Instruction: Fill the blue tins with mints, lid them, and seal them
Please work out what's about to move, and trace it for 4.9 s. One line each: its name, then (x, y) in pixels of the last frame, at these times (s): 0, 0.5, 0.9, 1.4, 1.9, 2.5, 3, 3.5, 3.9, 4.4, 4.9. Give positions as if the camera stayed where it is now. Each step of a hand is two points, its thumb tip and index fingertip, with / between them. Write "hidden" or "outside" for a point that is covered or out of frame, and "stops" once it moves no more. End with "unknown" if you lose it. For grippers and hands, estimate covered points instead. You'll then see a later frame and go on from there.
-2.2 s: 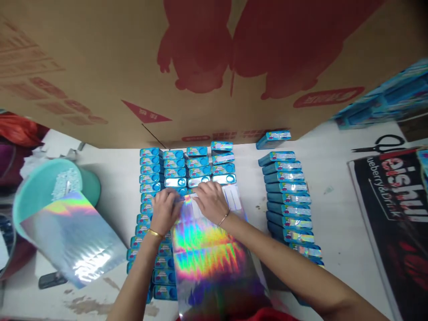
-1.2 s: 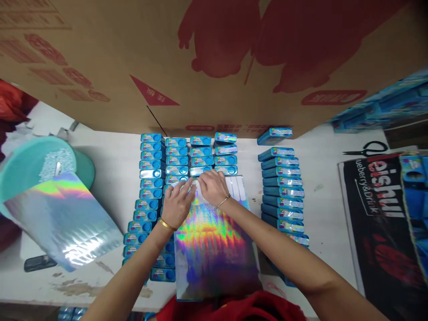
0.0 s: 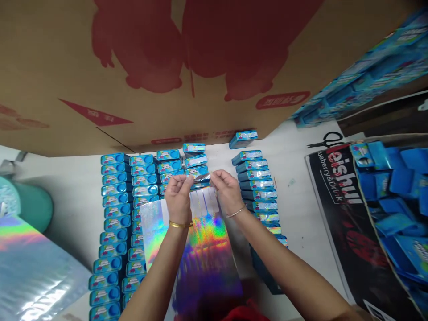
holographic sticker sheet: (191, 254) (191, 254) (191, 254) (192, 262) (191, 264) (191, 258) (191, 258) (191, 258) (191, 258) (189, 266) (188, 274)
holographic seal strip: hidden hidden hidden hidden (162, 204) (154, 216) (201, 182) stops
left hand: (192, 176)/(187, 179) (194, 170)/(193, 173) (193, 171)/(182, 165) (154, 210)/(152, 205) (154, 217)/(161, 211) (140, 225)/(134, 227) (193, 183)/(192, 187) (197, 182)/(185, 175) (181, 188)/(180, 185) (144, 219)/(145, 218) (146, 251)/(152, 246)
right hand: (210, 173)/(211, 180) (211, 167)/(211, 173) (214, 177)/(206, 173) (164, 206)/(165, 203) (164, 205)/(166, 208) (163, 219)/(164, 219) (213, 178)/(215, 186) (213, 181)/(210, 179) (222, 186)/(217, 177) (150, 215)/(154, 214) (155, 214)/(159, 219)

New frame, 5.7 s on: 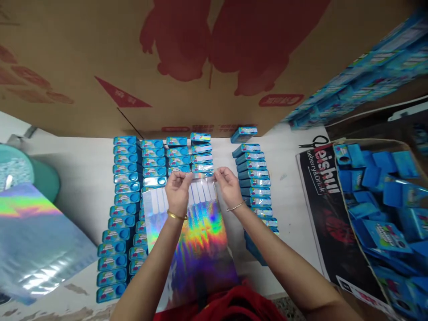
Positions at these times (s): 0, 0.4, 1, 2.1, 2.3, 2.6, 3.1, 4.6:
holographic sticker sheet: (189, 241) (189, 241) (189, 241) (189, 241) (189, 241) (197, 243) (189, 261) (151, 277)
left hand: (193, 175)/(185, 179) (203, 169)/(197, 173) (203, 172)/(201, 176) (204, 176)/(197, 172) (203, 176)/(199, 171) (171, 189)/(172, 184) (142, 220)/(143, 218) (151, 236)/(145, 237)
right hand: (215, 171)/(214, 176) (213, 172)/(214, 178) (219, 171)/(221, 178) (218, 177)/(215, 173) (218, 184)/(210, 177) (219, 189)/(216, 176) (147, 216)/(149, 217) (168, 230)/(172, 234)

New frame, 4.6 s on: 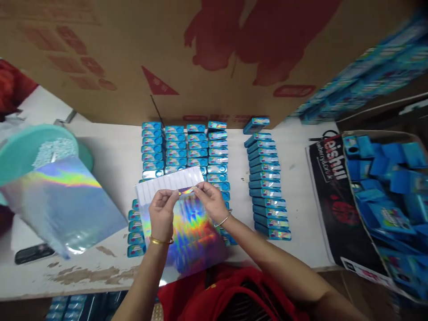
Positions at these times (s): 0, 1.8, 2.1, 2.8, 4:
holographic sticker sheet: (181, 223) (183, 227) (184, 237) outside (169, 213)
holographic seal strip: (187, 190) (215, 169) stops
left hand: (180, 192)/(174, 195) (150, 215)/(136, 214) (147, 223)/(135, 219) outside (187, 175)/(188, 170)
right hand: (194, 188)/(196, 195) (199, 205)/(201, 185) (190, 214)/(194, 187) outside (190, 174)/(193, 181)

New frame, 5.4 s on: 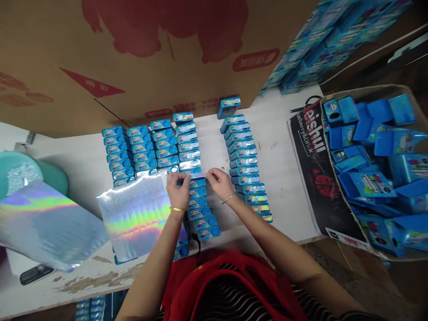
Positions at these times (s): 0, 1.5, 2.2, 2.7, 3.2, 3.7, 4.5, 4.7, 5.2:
holographic seal strip: hidden hidden (188, 199) (201, 182) (198, 182) stops
holographic seal strip: hidden hidden hidden hidden hidden hidden (158, 216) (184, 213) (202, 194)
left hand: (189, 176)/(187, 179) (152, 179)/(155, 178) (179, 201)/(174, 203) (193, 182)/(191, 185) (194, 183)/(186, 181) (141, 179)/(144, 175) (148, 221)/(143, 223) (176, 213)/(170, 214) (194, 193)/(193, 195)
right hand: (206, 173)/(208, 179) (163, 187)/(158, 179) (197, 197)/(197, 203) (210, 179)/(211, 184) (214, 191)/(206, 181) (159, 189)/(152, 181) (180, 194)/(169, 203) (194, 212)/(194, 216) (212, 192)/(212, 197)

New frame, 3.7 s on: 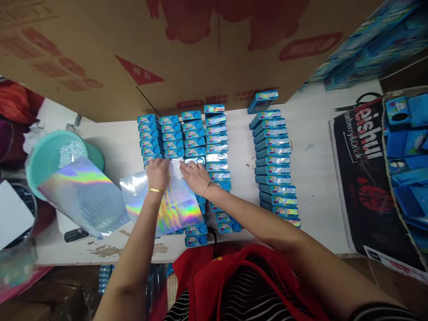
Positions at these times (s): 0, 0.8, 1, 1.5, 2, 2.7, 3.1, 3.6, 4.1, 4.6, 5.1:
holographic seal strip: hidden (187, 197) (211, 198) (227, 184) (223, 183) (221, 186) stops
holographic seal strip: hidden hidden hidden hidden hidden hidden (169, 199) (228, 206) (225, 194) (221, 195) (221, 195)
left hand: (168, 163)/(171, 160) (179, 200)/(173, 202) (204, 198)/(197, 199) (219, 183)/(217, 185) (219, 183)/(210, 178) (162, 166)/(165, 164) (171, 199)/(169, 201) (219, 205)/(214, 206) (218, 194)/(215, 193) (209, 190)/(201, 186) (156, 167)/(159, 164)
right hand: (184, 175)/(178, 166) (209, 180)/(195, 188) (222, 199)/(219, 203) (237, 184)/(236, 190) (238, 193)/(229, 184) (177, 176)/(173, 166) (176, 177)/(173, 167) (236, 205)/(236, 211) (234, 192)/(233, 194) (231, 194)/(229, 184) (173, 178)/(165, 169)

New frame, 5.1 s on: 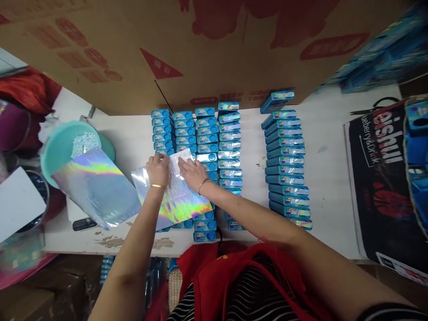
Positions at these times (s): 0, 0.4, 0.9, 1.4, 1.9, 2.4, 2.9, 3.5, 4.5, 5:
holographic seal strip: hidden (176, 189) (234, 210) (239, 200) (236, 200) hidden hidden hidden (232, 199) (232, 199)
holographic seal strip: hidden hidden hidden hidden hidden hidden hidden (215, 220) (242, 210) (238, 210)
left hand: (168, 160)/(170, 158) (177, 189)/(175, 190) (229, 211)/(222, 212) (233, 200)/(231, 202) (231, 199)/(224, 196) (166, 169)/(168, 161) (164, 172)/(167, 171) (209, 221)/(202, 220) (235, 211)/(228, 206) (235, 211)/(228, 207)
right hand: (184, 172)/(177, 163) (185, 173)/(177, 164) (248, 213)/(246, 220) (251, 200)/(251, 206) (248, 204)/(242, 199) (200, 179)/(195, 167) (177, 176)/(172, 165) (230, 218)/(225, 221) (253, 210)/(252, 208) (251, 204)/(249, 205)

